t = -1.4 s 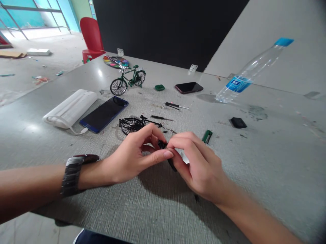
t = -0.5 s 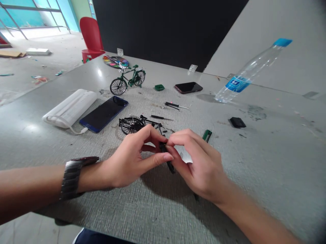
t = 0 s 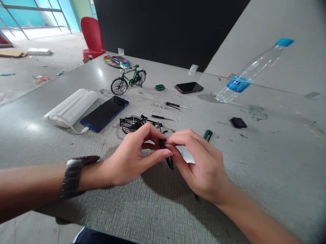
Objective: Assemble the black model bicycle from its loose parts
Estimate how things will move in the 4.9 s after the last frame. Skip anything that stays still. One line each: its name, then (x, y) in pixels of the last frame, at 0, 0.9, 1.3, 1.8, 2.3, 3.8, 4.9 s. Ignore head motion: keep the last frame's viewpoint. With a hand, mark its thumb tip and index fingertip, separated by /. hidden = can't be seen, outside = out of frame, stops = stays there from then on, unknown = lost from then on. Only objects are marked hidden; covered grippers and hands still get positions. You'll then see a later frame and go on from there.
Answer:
black model bicycle front wheel with fork: (168, 157) (182, 136) (171, 142) (170, 146) (169, 149) (168, 146) (167, 144)
left hand: (171, 151)/(163, 143) (169, 142)/(165, 131) (168, 140)/(167, 139) (170, 142)/(169, 143) (172, 144)/(168, 146) (169, 143)/(167, 142) (169, 136)/(168, 138)
right hand: (170, 147)/(167, 148) (188, 125)/(186, 124) (174, 135)/(175, 133) (168, 141)/(168, 136) (167, 143)/(167, 136) (170, 140)/(169, 138) (176, 137)/(170, 136)

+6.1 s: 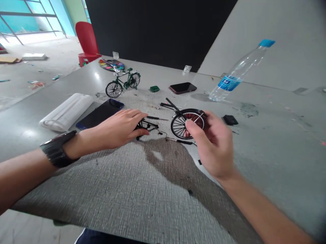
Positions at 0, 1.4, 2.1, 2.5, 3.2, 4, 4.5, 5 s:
black model bicycle front wheel with fork: (186, 124) (185, 135) (187, 133) (182, 136) (179, 129) (176, 130) (180, 133) (175, 135)
black model bicycle frame with rear wheel: (144, 126) (145, 126) (143, 131) (146, 147) (147, 139) (147, 151) (146, 161) (147, 163)
left hand: (149, 131)/(148, 118) (158, 133)/(150, 115) (158, 131)/(150, 117) (166, 149)/(157, 132) (158, 133)/(154, 122) (155, 122)/(155, 137) (155, 125)/(150, 141) (157, 130)/(158, 139)
right hand: (186, 120)/(187, 123) (180, 137)/(176, 123) (182, 134)/(175, 125) (178, 137)/(165, 131) (180, 130)/(173, 119) (187, 132)/(170, 122) (182, 134)/(169, 128) (185, 136)/(171, 127)

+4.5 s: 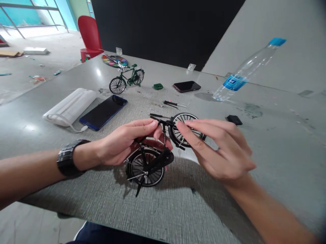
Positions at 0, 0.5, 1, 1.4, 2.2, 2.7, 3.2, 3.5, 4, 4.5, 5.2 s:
black model bicycle front wheel with fork: (186, 130) (181, 132) (181, 134) (180, 133) (162, 128) (163, 132) (166, 134) (167, 135) (168, 137) stops
black model bicycle frame with rear wheel: (151, 158) (152, 160) (150, 164) (150, 164) (134, 144) (137, 148) (142, 151) (142, 152) (142, 153) stops
small silver bicycle part: hidden hidden hidden hidden hidden hidden hidden (178, 113) (170, 120) (168, 120) (164, 124)
left hand: (161, 122)/(155, 138) (164, 127)/(164, 136) (165, 127)/(175, 116) (166, 128)/(171, 123) (154, 119)/(160, 121) (161, 126)/(164, 128) (166, 128)/(167, 128) (168, 129)/(167, 129) (168, 130)/(168, 128) stops
right hand: (187, 132)/(177, 125) (190, 134)/(178, 124) (184, 137)/(177, 129) (176, 135)/(174, 124) (191, 121)/(188, 115) (177, 115)/(172, 109) (167, 108)/(160, 108) (180, 115)/(174, 109) (171, 123)/(167, 114) (172, 119)/(166, 117) (169, 123)/(162, 122)

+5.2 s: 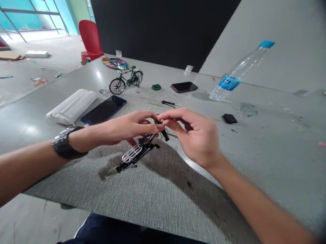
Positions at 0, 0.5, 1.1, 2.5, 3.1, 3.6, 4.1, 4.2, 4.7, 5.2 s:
black model bicycle front wheel with fork: (164, 134) (164, 134) (164, 135) (166, 123) (164, 125) (162, 125) (162, 130) (162, 131) (162, 130) (163, 133)
black model bicycle frame with rear wheel: (140, 150) (140, 149) (139, 150) (133, 138) (135, 141) (136, 146) (136, 157) (137, 158) (136, 154) (138, 155)
small silver bicycle part: (160, 120) (160, 117) (159, 120) (152, 106) (152, 111) (154, 112) (150, 117) (149, 120) (152, 121) (154, 123)
left hand: (164, 128)/(165, 126) (165, 128)/(165, 128) (163, 130)/(166, 128) (154, 111)/(163, 117) (153, 111)/(167, 111) (153, 112)/(167, 110) (156, 125)/(165, 123) (155, 127)/(164, 123) (156, 124)/(163, 124) (157, 136)/(167, 128)
right hand: (165, 119)/(159, 118) (164, 123)/(157, 124) (159, 123)/(155, 117) (158, 129)/(153, 115) (161, 131)/(154, 116) (165, 131)/(158, 108) (157, 133)/(152, 115) (157, 133)/(152, 116) (158, 133)/(151, 120) (157, 133)/(151, 123)

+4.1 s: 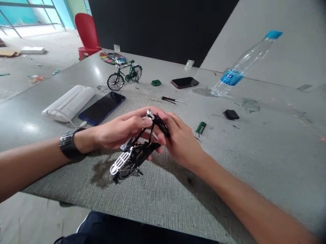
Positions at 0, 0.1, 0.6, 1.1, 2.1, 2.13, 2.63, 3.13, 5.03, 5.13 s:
black model bicycle front wheel with fork: (162, 126) (162, 127) (162, 127) (163, 130) (161, 132) (161, 132) (160, 132) (161, 130) (142, 78) (145, 83)
black model bicycle frame with rear wheel: (135, 155) (136, 155) (135, 151) (138, 152) (136, 153) (136, 153) (134, 153) (134, 152) (112, 108) (114, 112)
small silver bicycle part: (149, 113) (149, 116) (152, 117) (153, 119) hidden hidden hidden hidden hidden hidden
left hand: (156, 121)/(165, 119) (155, 123)/(164, 119) (156, 120)/(164, 120) (157, 132)/(167, 124) (161, 130)/(166, 132) (160, 130)/(166, 132) (161, 128)/(166, 132) (162, 128)/(167, 132) (137, 70)/(141, 69) (140, 74)/(141, 74)
right hand: (157, 130)/(152, 112) (157, 130)/(152, 112) (158, 129)/(151, 117) (157, 130)/(151, 119) (154, 140)/(154, 138) (154, 142)/(153, 137) (176, 131)/(180, 129) (174, 129)/(177, 133) (184, 106)/(177, 104) (186, 108)/(178, 105)

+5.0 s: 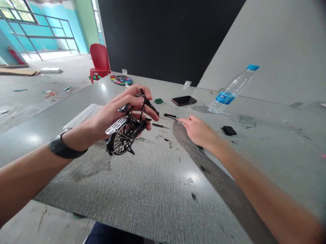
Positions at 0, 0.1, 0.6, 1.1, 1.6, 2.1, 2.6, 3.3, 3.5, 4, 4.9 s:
black model bicycle front wheel with fork: (151, 107) (153, 110) (157, 122) (161, 131) (166, 142) (167, 156) (168, 160) (146, 122) (141, 119) (145, 130) (149, 139)
black model bicycle frame with rear wheel: (127, 129) (129, 132) (132, 142) (134, 150) (134, 154) (143, 172) (145, 181) (126, 137) (119, 130) (118, 140) (127, 151)
left hand: (148, 103)/(150, 100) (150, 105)/(150, 103) (154, 115)/(154, 116) (157, 124)/(158, 124) (157, 130)/(161, 131) (168, 153)/(170, 156) (172, 158)/(177, 164) (145, 116)/(150, 116) (138, 110)/(144, 108) (139, 124)/(145, 122) (149, 130)/(153, 130)
right hand: (184, 123)/(177, 120) (186, 125)/(178, 121) (196, 123)/(189, 122) (203, 119)/(195, 118) (206, 122)/(200, 121) (204, 122)/(200, 121) (203, 121)/(200, 120) (215, 119)/(211, 118) (234, 125)/(227, 123) (242, 171)/(231, 165) (185, 141)/(178, 143)

